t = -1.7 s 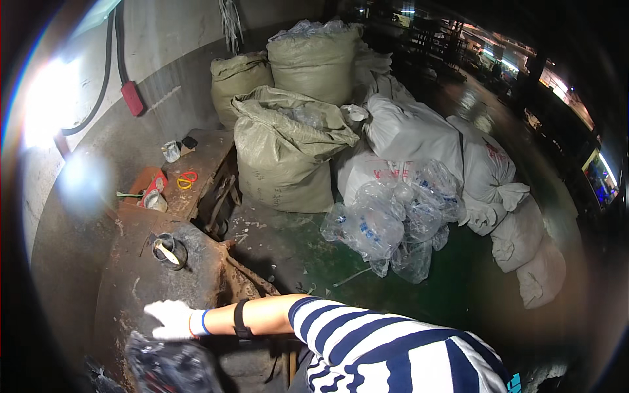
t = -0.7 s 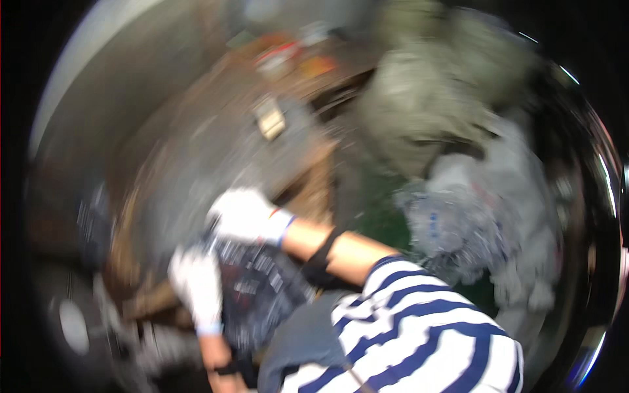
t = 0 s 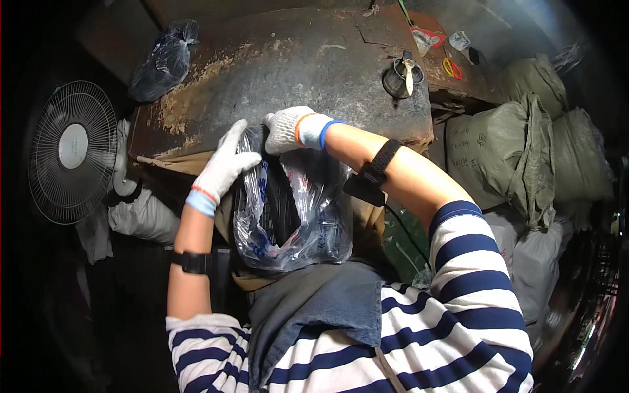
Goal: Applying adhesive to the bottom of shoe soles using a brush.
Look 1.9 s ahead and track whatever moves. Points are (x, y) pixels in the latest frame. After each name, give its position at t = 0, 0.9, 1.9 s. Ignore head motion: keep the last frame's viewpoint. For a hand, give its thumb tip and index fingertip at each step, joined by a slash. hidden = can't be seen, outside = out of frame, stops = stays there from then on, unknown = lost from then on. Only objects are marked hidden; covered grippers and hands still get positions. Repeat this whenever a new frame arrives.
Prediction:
clear plastic bag: (293, 206) (297, 184) (282, 124)
stack of black shoe soles: (287, 201) (293, 164) (289, 182)
left hand: (253, 158)/(242, 123) (208, 108)/(220, 101) (223, 100)/(236, 98)
right hand: (273, 146)/(269, 126) (368, 106)/(359, 97) (310, 96)/(305, 84)

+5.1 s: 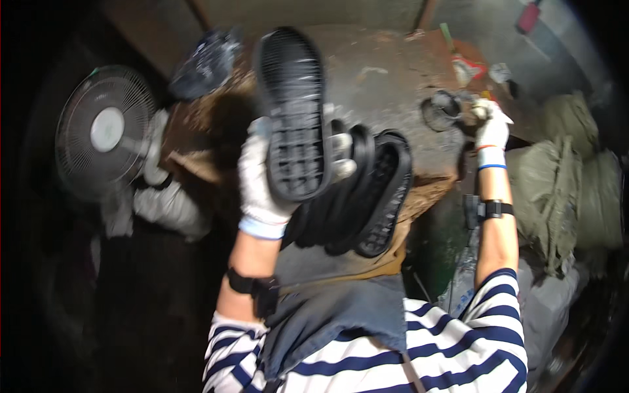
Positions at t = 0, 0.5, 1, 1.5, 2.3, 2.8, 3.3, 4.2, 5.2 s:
wooden-handled glue brush: (479, 109) (407, 82) (364, 130) (340, 210) (399, 124) (378, 85) (368, 111) (339, 128) (313, 184)
black rubber shoe sole: (293, 116) (353, 161) (336, 163) (316, 131) (337, 163) (337, 165) (329, 171) (322, 162) (281, 128)
left hand: (253, 120)/(321, 109) (315, 154)/(363, 164) (300, 155)/(350, 161) (287, 134)/(322, 133) (307, 170)/(332, 155) (300, 157)/(353, 164) (294, 162)/(344, 172) (288, 157)/(338, 161) (251, 141)/(267, 132)
right hand: (487, 104)/(480, 102) (417, 86)/(413, 72) (364, 135)/(366, 117) (350, 217)/(344, 201) (389, 127)/(384, 114) (366, 89)/(366, 74) (359, 118)/(355, 107) (339, 138)/(333, 129) (302, 191)/(296, 180)

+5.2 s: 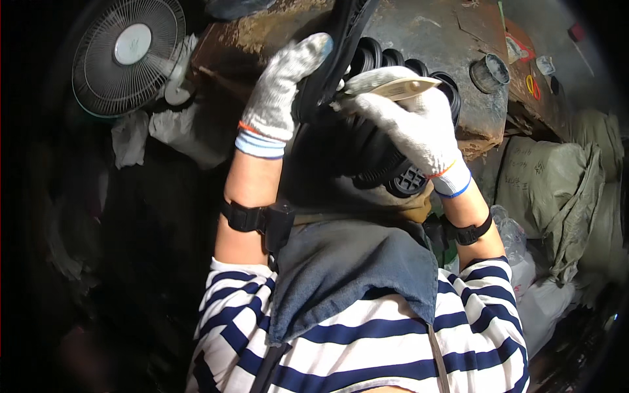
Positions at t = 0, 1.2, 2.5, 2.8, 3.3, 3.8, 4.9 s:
wooden-handled glue brush: (378, 92) (432, 37) (511, 75) (516, 84) (477, 44) (419, 84) (475, 72)
black rubber shoe sole: hidden hidden (384, 48) (376, 61) (427, 87) (404, 95) (407, 101)
left hand: (305, 46)/(324, 40) (248, 131)/(249, 112) (330, 51)/(336, 35) (347, 54)/(364, 49) (375, 71)/(428, 87) (354, 76)/(401, 83) (359, 84)/(398, 97)
right hand: (361, 101)/(355, 90) (438, 67)/(433, 48) (520, 78)/(515, 70) (523, 84)/(518, 78) (482, 49)/(483, 37) (421, 91)/(418, 81) (476, 74)/(479, 69)

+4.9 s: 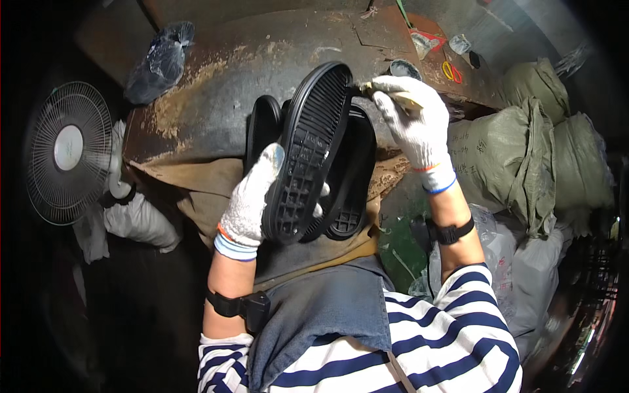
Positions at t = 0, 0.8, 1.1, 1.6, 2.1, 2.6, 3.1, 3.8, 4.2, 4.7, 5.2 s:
wooden-handled glue brush: (378, 90) (312, 113) (307, 112) (310, 215) (317, 133) (355, 74) (413, 48) (430, 67) (450, 67) (347, 60) (314, 200)
black rubber shoe sole: (310, 152) (294, 153) (298, 156) (254, 137) (270, 122) (150, 273) hidden hidden hidden hidden hidden
black rubber shoe sole: (262, 133) (262, 133) (262, 133) (262, 133) (262, 133) (262, 133) (262, 133) (214, 142) (248, 105) (306, 156) (277, 123)
left hand: (265, 146)/(308, 145) (256, 147)/(309, 140) (259, 148)/(311, 138) (198, 132)/(266, 124) (259, 161)/(266, 141) (139, 300)/(153, 272) (241, 185)/(230, 168) (207, 173)/(209, 150) (202, 122)/(274, 88) (262, 149)/(319, 154) (241, 126)/(288, 118)
right hand: (380, 92)/(382, 86) (319, 117)/(312, 104) (311, 124)/(301, 112) (315, 228)/(302, 218) (301, 154)/(294, 139) (350, 76)/(341, 70) (424, 58)/(420, 43) (439, 71)/(434, 60) (459, 75)/(457, 67) (360, 67)/(353, 48) (315, 207)/(311, 184)

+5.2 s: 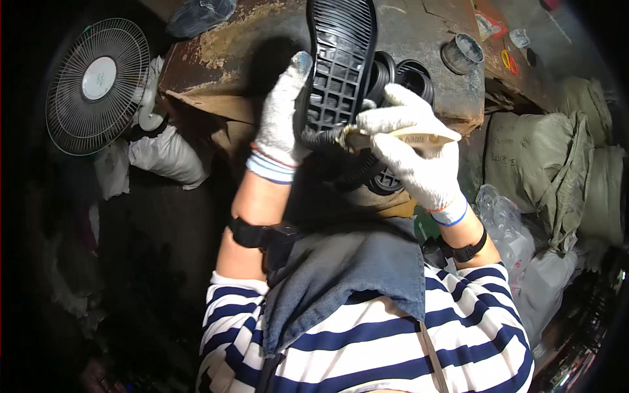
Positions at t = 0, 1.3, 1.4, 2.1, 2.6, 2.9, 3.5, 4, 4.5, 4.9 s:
wooden-handled glue brush: (374, 138) (418, 37) (417, 37) (358, 75) (349, 153) (359, 112) (429, 33) (427, 30) (495, 49) (473, 51)
black rubber shoe sole: (337, 64) (352, 105) (356, 107) (340, 101) (300, 68) (310, 70) (342, 129) hidden hidden hidden
black rubber shoe sole: (330, 113) (330, 113) (330, 113) (330, 113) (330, 113) (330, 113) (330, 113) (330, 113) (330, 113) (299, 93)
left hand: (302, 57)/(352, 58) (314, 83)/(374, 95) (316, 85)/(375, 97) (312, 96)/(358, 92) (255, 70)/(322, 61) (260, 69)/(304, 59) (313, 133)/(335, 126) (125, 264)/(128, 226) (318, 121)/(311, 105) (250, 98)/(266, 83)
right hand: (372, 146)/(374, 120) (407, 31)/(408, 24) (403, 35)/(402, 27) (359, 87)/(353, 73) (362, 165)/(351, 154) (346, 121)/(342, 105) (409, 37)/(404, 29) (444, 36)/(430, 22) (496, 52)/(492, 41) (467, 48)/(468, 45)

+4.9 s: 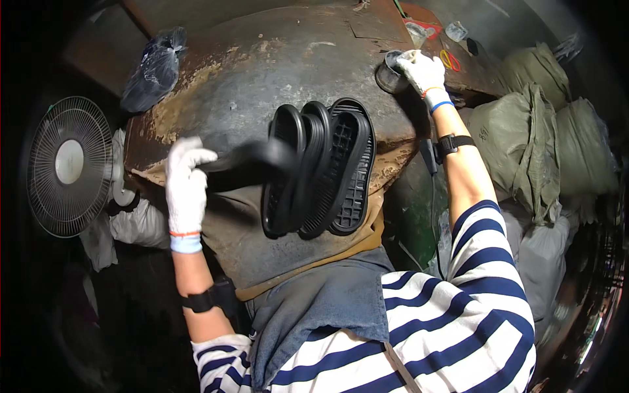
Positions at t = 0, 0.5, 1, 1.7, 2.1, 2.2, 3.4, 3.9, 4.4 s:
wooden-handled glue brush: (408, 63) (422, 63) (424, 45) (318, 75) (292, 183) (305, 199) (309, 53) (302, 97) (259, 203)
black rubber shoe sole: (241, 165) (227, 170) (225, 127) (292, 157) (268, 133) (263, 129) (274, 165) (265, 173) (251, 165)
left hand: (203, 174)/(213, 157) (229, 186)/(197, 170) (188, 144)/(242, 111) (248, 152)/(303, 146) (226, 141)/(266, 123) (217, 132)/(266, 121) (233, 163)/(284, 150) (230, 174)/(276, 156) (228, 177)/(248, 153)
right hand: (401, 62)/(402, 59) (431, 64)/(427, 55) (431, 56)/(431, 49) (328, 73)/(320, 63) (293, 190)/(287, 182) (310, 207)/(306, 198) (301, 58)/(303, 49) (291, 103)/(287, 93) (255, 215)/(245, 207)

